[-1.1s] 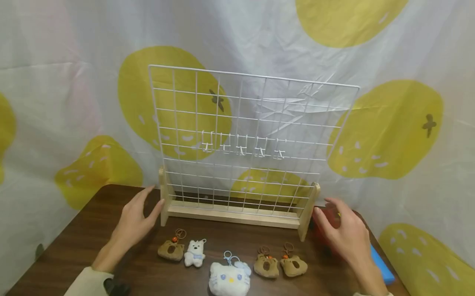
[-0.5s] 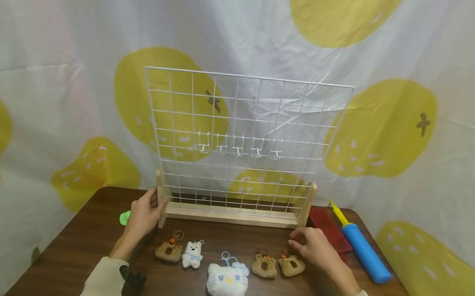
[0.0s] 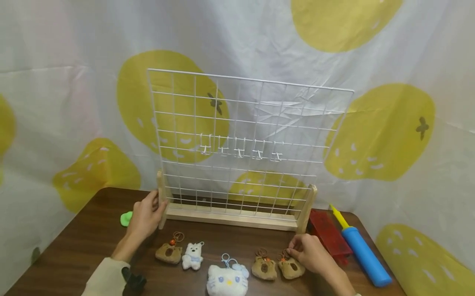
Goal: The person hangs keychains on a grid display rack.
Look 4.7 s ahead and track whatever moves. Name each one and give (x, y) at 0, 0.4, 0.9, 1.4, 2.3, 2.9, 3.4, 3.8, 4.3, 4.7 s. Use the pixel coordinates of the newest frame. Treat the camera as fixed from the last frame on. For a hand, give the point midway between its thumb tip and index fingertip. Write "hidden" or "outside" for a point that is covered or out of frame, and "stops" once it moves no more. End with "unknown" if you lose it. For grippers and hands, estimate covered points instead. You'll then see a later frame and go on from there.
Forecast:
brown capybara plush keychain: (292, 269) (291, 269) (291, 262) (274, 230) (271, 191) (272, 183) (273, 179) (272, 183) stops
right hand: (287, 246) (289, 245) (289, 232) (284, 208) (285, 170) (281, 160) (283, 163) (288, 188) (269, 225) (265, 243)

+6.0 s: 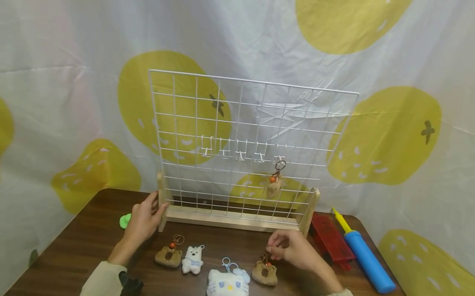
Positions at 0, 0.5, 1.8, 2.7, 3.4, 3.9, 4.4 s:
brown capybara plush keychain: (264, 272) (260, 256) (263, 201) (257, 185) stops
right hand: (268, 243) (266, 233) (267, 176) (264, 162) (272, 189) (245, 228) (236, 253)

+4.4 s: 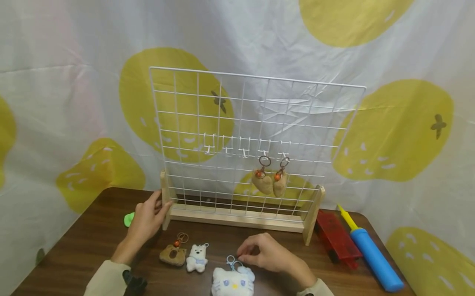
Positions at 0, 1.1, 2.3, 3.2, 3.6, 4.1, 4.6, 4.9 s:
Hello Kitty plush keychain: (233, 282) (233, 278) (235, 277) (241, 238) (239, 221) (239, 213) (235, 190) (238, 188)
right hand: (241, 251) (246, 253) (245, 248) (250, 214) (249, 201) (246, 193) (244, 169) (248, 160)

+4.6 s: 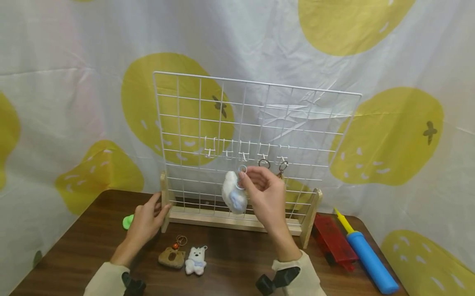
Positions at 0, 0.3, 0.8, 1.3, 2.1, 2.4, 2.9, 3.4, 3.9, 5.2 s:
small white bear plush keychain: (196, 261) (196, 261) (196, 261) (196, 261) (196, 261) (196, 261) (195, 262) (195, 264) (201, 255) (219, 244)
right hand: (243, 172) (247, 163) (249, 164) (256, 172) (217, 229) (211, 243) (210, 250) (215, 248) (216, 233) (215, 215)

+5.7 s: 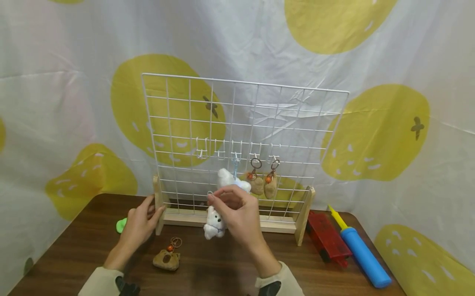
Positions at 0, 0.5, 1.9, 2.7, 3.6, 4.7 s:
small white bear plush keychain: (215, 223) (213, 193) (212, 174) stops
right hand: (215, 195) (223, 172) (227, 175) (193, 232) (183, 250) (195, 259)

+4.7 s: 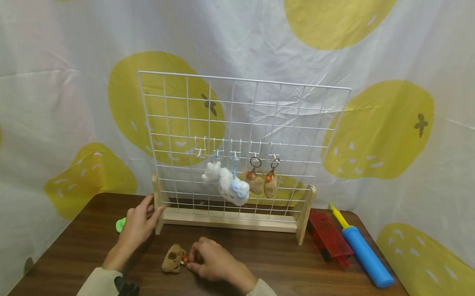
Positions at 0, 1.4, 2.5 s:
brown capybara plush keychain: (174, 259) (198, 237) (194, 197)
right hand: (195, 258) (204, 214) (203, 170)

